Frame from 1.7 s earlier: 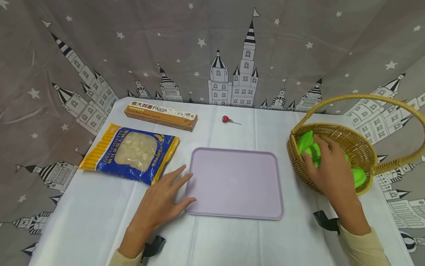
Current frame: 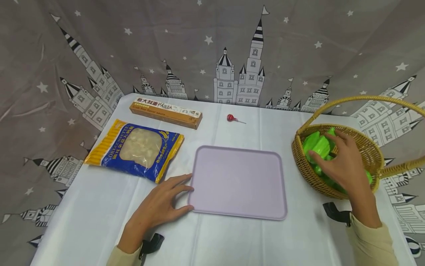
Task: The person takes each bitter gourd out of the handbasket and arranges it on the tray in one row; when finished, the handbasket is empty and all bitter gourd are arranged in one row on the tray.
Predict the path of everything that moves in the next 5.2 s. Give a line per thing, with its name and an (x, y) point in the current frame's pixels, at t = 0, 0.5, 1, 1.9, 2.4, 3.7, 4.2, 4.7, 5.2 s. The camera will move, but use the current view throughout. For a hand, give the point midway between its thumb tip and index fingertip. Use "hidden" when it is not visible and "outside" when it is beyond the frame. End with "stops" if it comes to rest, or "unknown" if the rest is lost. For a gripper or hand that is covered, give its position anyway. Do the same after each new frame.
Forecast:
green bitter gourd: (321, 147) (309, 151) (279, 158) (237, 162) (219, 163) (202, 161) stops
right hand: (309, 144) (297, 152) (266, 159) (225, 163) (206, 164) (189, 161) (199, 160) (223, 155) (255, 151)

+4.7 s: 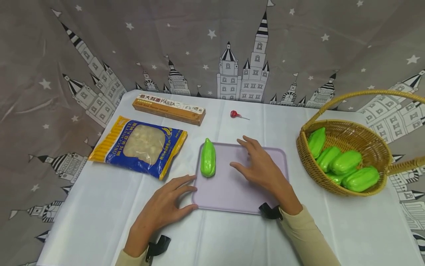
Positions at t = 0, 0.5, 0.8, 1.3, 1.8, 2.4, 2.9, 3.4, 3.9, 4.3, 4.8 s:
green bitter gourd: (346, 162) (346, 162) (346, 162) (346, 162) (346, 160) (346, 160) (342, 160) (340, 158) (336, 151) (314, 149) (279, 151)
right hand: (227, 152) (259, 148) (277, 146) (307, 147) (333, 148) (338, 151) (333, 152) (333, 150) (327, 145) (303, 146) (267, 148)

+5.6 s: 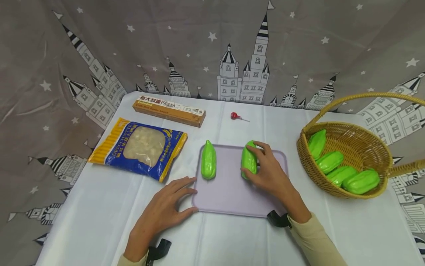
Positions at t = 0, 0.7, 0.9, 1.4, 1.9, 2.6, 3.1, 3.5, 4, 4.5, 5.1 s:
green bitter gourd: (249, 160) (229, 161) (227, 161) (222, 162) stops
right hand: (236, 158) (217, 159) (214, 159) (210, 158) (211, 157) (240, 151) (272, 146) (293, 139) (307, 137) stops

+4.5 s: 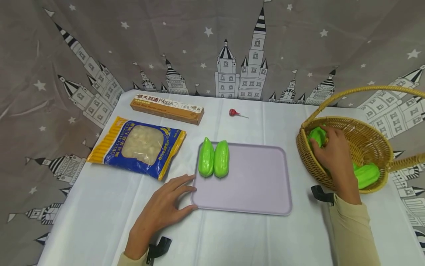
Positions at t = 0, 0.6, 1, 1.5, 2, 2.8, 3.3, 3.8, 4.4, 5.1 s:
green bitter gourd: (317, 137) (317, 137) (317, 137) (320, 134) (324, 136) (304, 139) (279, 146) (258, 154) (246, 157) (236, 159)
right hand: (308, 133) (306, 135) (305, 136) (309, 133) (316, 131) (295, 137) (269, 144) (248, 152) (235, 154) (226, 156)

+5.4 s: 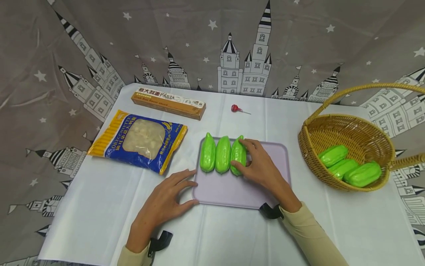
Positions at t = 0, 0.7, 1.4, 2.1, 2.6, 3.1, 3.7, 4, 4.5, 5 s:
green bitter gourd: (363, 174) (363, 174) (363, 174) (363, 174) (363, 173) (363, 172) (361, 170) (355, 169) (350, 167) (350, 164)
right hand: (227, 151) (227, 152) (242, 150) (283, 145) (329, 147) (352, 155) (351, 161) (345, 162) (340, 162) (340, 161)

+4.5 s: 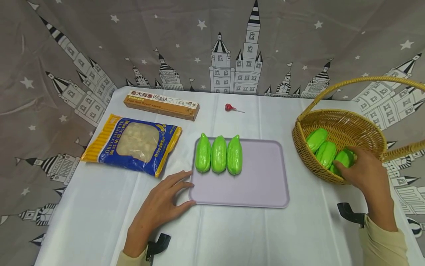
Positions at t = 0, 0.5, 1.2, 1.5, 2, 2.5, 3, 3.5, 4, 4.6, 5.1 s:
green bitter gourd: (343, 161) (343, 158) (348, 152) (345, 148) (313, 146) (281, 150) (264, 153) (254, 156) (249, 156) (250, 156) (254, 156)
right hand: (334, 157) (333, 156) (341, 145) (338, 141) (305, 142) (272, 146) (254, 149) (244, 152) (240, 151) (242, 151) (248, 153)

